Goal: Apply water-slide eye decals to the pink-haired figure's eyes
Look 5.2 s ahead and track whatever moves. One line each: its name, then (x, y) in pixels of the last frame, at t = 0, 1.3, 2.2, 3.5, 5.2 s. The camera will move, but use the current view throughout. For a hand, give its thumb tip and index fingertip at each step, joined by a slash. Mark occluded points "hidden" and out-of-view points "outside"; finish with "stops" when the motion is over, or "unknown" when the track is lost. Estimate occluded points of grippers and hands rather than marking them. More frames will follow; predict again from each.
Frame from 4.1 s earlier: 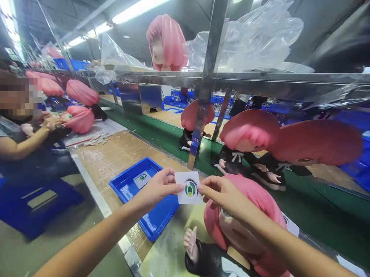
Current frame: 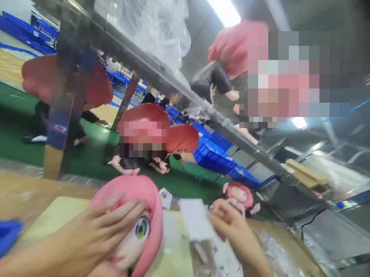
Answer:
white decal backing paper: (195, 219) (179, 241) stops
left hand: (131, 263)/(143, 222) (127, 259)/(140, 220) (111, 260)/(116, 240) (131, 258)/(137, 222) outside
right hand: (208, 209)/(213, 215) (157, 236)/(164, 214) (152, 245)/(155, 236) (150, 239)/(153, 216) unknown

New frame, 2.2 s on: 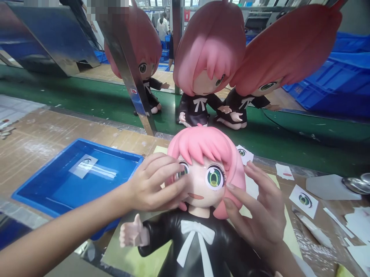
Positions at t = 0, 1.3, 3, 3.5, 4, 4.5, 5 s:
green eye decal: (215, 178) (215, 178) (215, 178) (215, 178) (215, 178) (240, 195) (237, 195)
left hand: (186, 193)/(186, 180) (203, 200)/(204, 169) (137, 222)/(152, 242) (178, 205)/(190, 197) (218, 212)/(224, 193) (219, 211)/(221, 201) (225, 217)/(230, 193)
right hand: (228, 195)/(230, 189) (223, 190)/(225, 167) unknown

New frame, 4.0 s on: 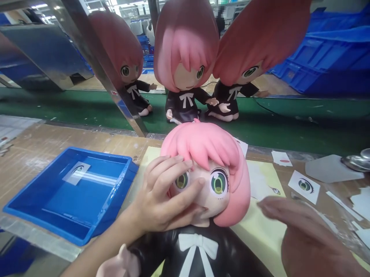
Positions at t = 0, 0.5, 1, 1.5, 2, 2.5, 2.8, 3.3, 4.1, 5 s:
green eye decal: (219, 182) (222, 185) (219, 185) (215, 183) (214, 183) (216, 182) (217, 182) (217, 182) (211, 182) (208, 180)
left hand: (197, 205)/(201, 183) (198, 204)/(199, 192) (203, 208)/(208, 184) (217, 215)/(216, 171) (217, 220)/(211, 175) (216, 223)/(213, 176) (186, 214)/(191, 197) (186, 215)/(190, 196) (189, 212)/(192, 190) (124, 186)/(133, 192)
right hand: (298, 262)/(268, 215) (232, 202)/(226, 174) (225, 200)/(220, 169) (225, 191)/(230, 172) (225, 190)/(229, 172) (228, 190)/(231, 173) (230, 192)/(228, 183) (223, 208)/(216, 205) (222, 208)/(215, 166) (213, 200)/(211, 164)

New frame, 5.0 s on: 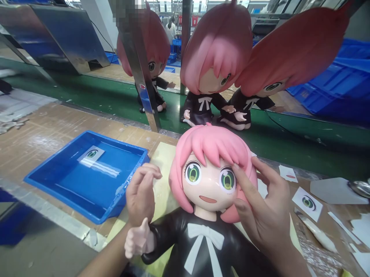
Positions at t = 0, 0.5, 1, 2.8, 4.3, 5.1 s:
green eye decal: (228, 180) (240, 187) (242, 183) stops
folded yellow cloth: (346, 273) (346, 273) (346, 273) (346, 273) outside outside
left hand: (150, 174)/(158, 180) (142, 232)/(169, 245) (147, 231)/(172, 246) (146, 223)/(172, 245) unknown
right hand: (236, 198)/(239, 166) (247, 206)/(252, 174) (248, 205)/(250, 173) (321, 241)/(325, 215) outside unknown

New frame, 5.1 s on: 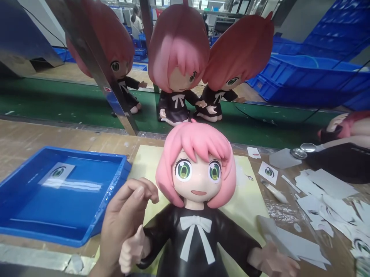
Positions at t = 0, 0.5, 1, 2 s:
folded yellow cloth: (265, 252) (193, 220) (198, 223) (196, 209)
left hand: (144, 184)/(146, 197) (175, 177)/(170, 188) (184, 174)/(174, 185) (179, 167)/(168, 183)

